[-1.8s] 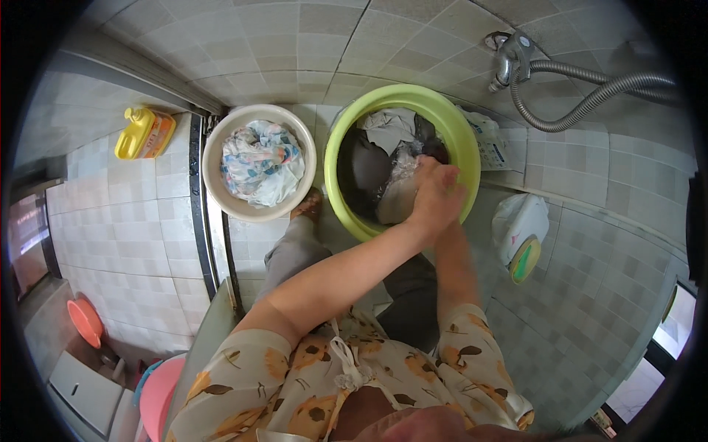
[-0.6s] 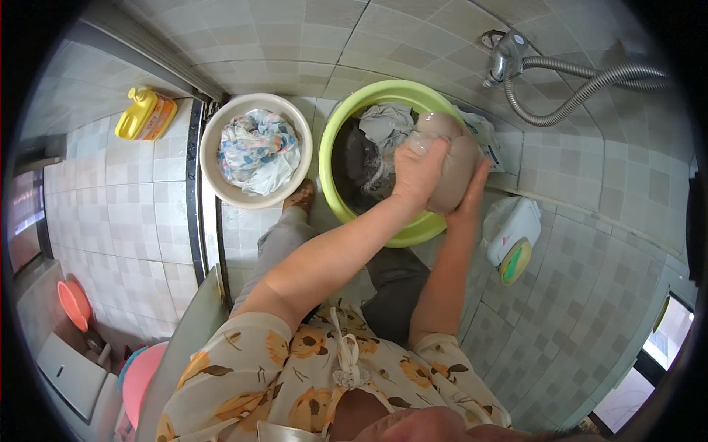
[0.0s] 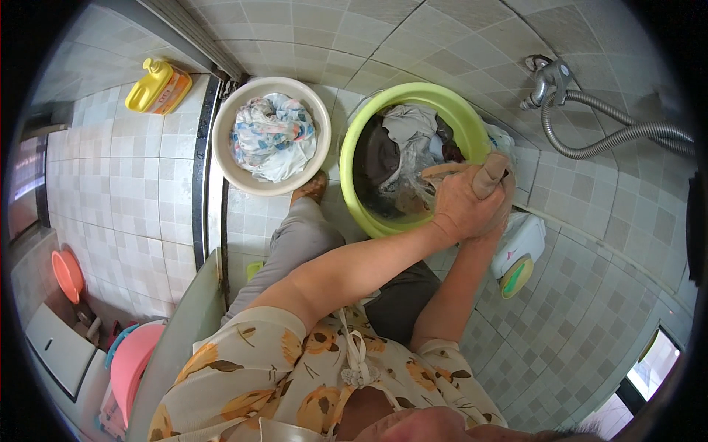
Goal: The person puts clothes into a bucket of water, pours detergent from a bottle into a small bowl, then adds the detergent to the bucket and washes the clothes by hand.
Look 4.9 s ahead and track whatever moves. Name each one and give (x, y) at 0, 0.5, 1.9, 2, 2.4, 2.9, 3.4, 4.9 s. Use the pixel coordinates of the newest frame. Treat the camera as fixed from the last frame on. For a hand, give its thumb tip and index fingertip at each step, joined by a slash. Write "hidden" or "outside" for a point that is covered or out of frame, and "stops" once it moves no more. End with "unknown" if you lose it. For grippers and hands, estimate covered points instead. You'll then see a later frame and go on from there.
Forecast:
beige bra: (489, 186) (469, 174) (273, 154) (272, 152) (268, 149) (267, 156) stops
light grey garment: (410, 135) (410, 135) (410, 135) (410, 135) (410, 135) hidden hidden (412, 153)
left hand: (501, 189)/(487, 183) (474, 157)/(467, 160) (270, 177)/(278, 153) (267, 170)/(278, 152) (271, 174)/(277, 148) (413, 187)/(416, 167) (439, 215)/(419, 213) (422, 220)/(420, 219)
right hand: (472, 174)/(481, 166) (483, 164)/(477, 155) (437, 166)/(438, 155) (442, 169)/(444, 157) (452, 172)/(460, 165) (408, 195)/(413, 198) (399, 161)/(395, 139) (406, 168)/(418, 138)

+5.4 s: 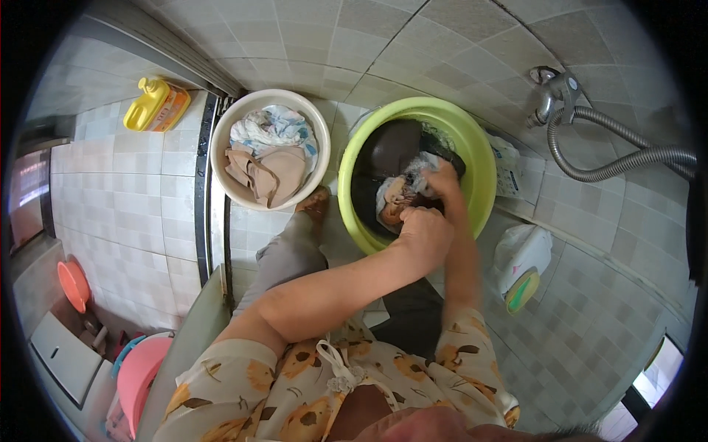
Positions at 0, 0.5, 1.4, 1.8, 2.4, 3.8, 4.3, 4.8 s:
light grey garment: (418, 177) (530, 227) (518, 202) (490, 227) (512, 220) (268, 138) (270, 144) (270, 144)
peach and blue-grey underwear bundle: (395, 202) (395, 202) (395, 202) (395, 202) (395, 202) (395, 202) (413, 199) (423, 197)
left hand: (435, 243)/(432, 239) (464, 221)/(465, 164) (497, 225)/(490, 178) (483, 177)/(462, 171) (498, 222)/(488, 216) (267, 174)/(247, 158) (453, 197)/(453, 180) (464, 256)/(456, 247)
right hand: (432, 172)/(443, 161) (578, 260)/(586, 237) (522, 206)/(529, 190) (527, 231)/(513, 211) (538, 198)/(521, 180) (413, 182)/(416, 167) (431, 186)/(437, 175) (400, 181)/(407, 179)

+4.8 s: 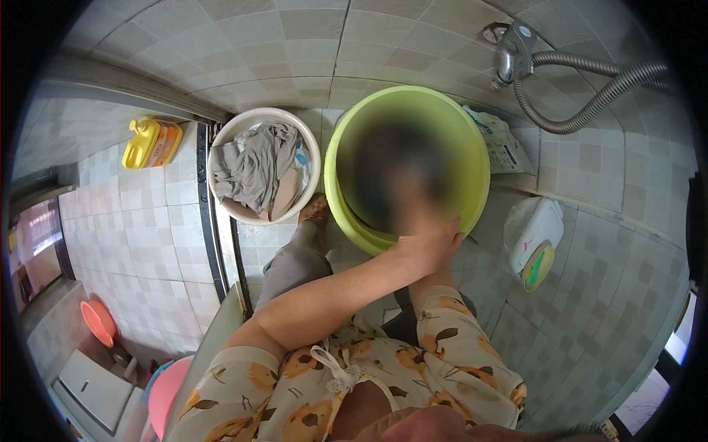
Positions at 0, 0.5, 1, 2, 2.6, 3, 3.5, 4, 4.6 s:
peach and blue-grey underwear bundle: (399, 188) (410, 183) (412, 172) (458, 170) (474, 181) (464, 188) (306, 143) (257, 152) (254, 152)
left hand: (456, 235)/(446, 227) (465, 231)/(453, 221) (458, 221)/(446, 216) (454, 169)/(457, 157) (464, 166)/(465, 164) (455, 189)/(455, 176) (288, 113)/(296, 103) (262, 188)/(235, 163) (363, 151)/(360, 134)
right hand: (389, 175)/(396, 172) (415, 186)/(427, 176) (430, 169)/(441, 169) (494, 168)/(492, 153) (502, 157)/(489, 145) (490, 159)/(486, 149) (407, 146)/(415, 107) (396, 181)/(398, 163) (411, 199)/(420, 194)

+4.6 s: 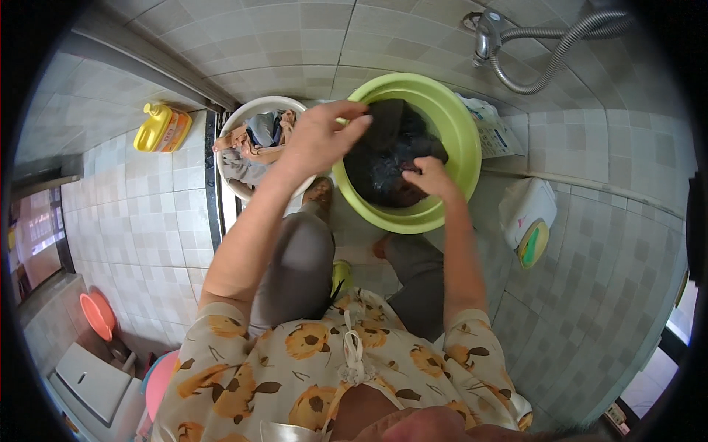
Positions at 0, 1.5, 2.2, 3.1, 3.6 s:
dark slate-grey garment: (420, 151) (438, 157) (419, 174) (414, 140) (481, 149)
left hand: (359, 121)/(356, 110) (401, 90)/(411, 100) (418, 96)/(426, 106) (441, 144)/(440, 123) (453, 136)/(408, 114)
right hand: (404, 176)/(412, 172) (463, 157)/(465, 142) (384, 163)/(376, 153) (476, 183)/(511, 155) (515, 154)/(505, 143)

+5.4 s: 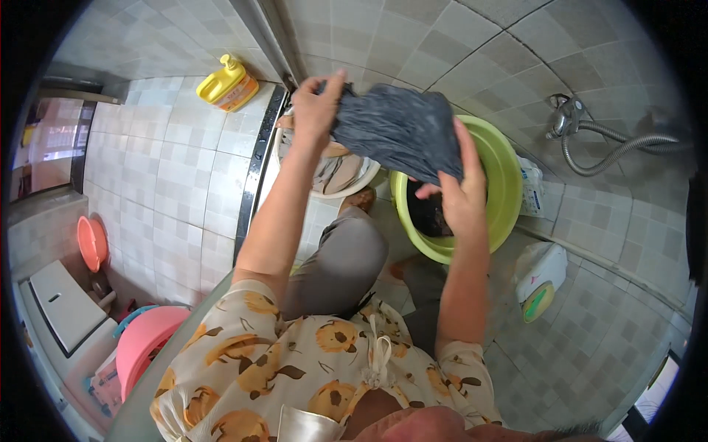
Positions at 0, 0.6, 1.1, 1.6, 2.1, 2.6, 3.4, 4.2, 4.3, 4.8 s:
dark slate-grey garment: (395, 130) (336, 146) (333, 146) (288, 127) stops
dark red patterned garment: (453, 209) (453, 209) (451, 209) (516, 242) (494, 216) (446, 225) (522, 202) (492, 198) (498, 190) (350, 130)
left hand: (351, 74)/(351, 86) (332, 177)/(343, 155) (327, 172)/(334, 151) (473, 149)/(472, 144) (458, 128)/(459, 128) (478, 143)/(479, 146) (508, 203)/(514, 190) (486, 194)/(482, 177) (485, 184)/(483, 165) (326, 148)/(326, 125)
right hand: (445, 166)/(454, 123) (456, 188)/(461, 174) (422, 211)/(429, 199) (518, 229)/(518, 228) (493, 198)/(496, 197) (437, 214)/(447, 207) (533, 221)/(534, 204) (504, 182)/(502, 174) (506, 178)/(509, 172) (375, 151)/(393, 118)

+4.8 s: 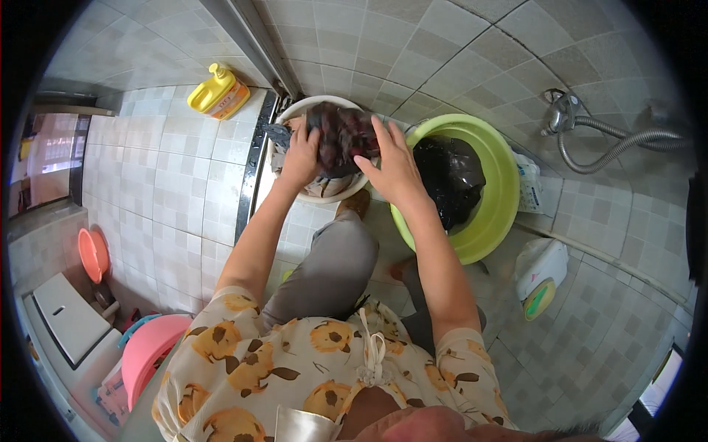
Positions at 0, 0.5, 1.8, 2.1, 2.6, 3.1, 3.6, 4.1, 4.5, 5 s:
black garment: (440, 190) (426, 190) (504, 192) (494, 204) (483, 200) (425, 130) (315, 137) (327, 130) (318, 131) (316, 143)
dark brown and black bra: (462, 165) (462, 165) (462, 165) (462, 165) (462, 165) (462, 165) (462, 165) (451, 187) (460, 208) (544, 231)
left hand: (319, 155)/(319, 132) (330, 164)/(330, 139) (499, 190)/(507, 175) (495, 203)/(490, 183) (480, 173)/(470, 183) (421, 95)/(419, 103) (341, 173)/(323, 135) (336, 170)/(327, 132) (333, 163)/(317, 128) (478, 205)/(486, 143)
right hand: (366, 158)/(384, 123) (424, 207)/(427, 182) (518, 214)/(510, 198) (517, 214)/(507, 193) (496, 181)/(499, 176) (444, 135)/(447, 114) (467, 174)/(476, 165) (426, 216)/(433, 206) (477, 218)/(483, 212) (563, 242)/(576, 217)

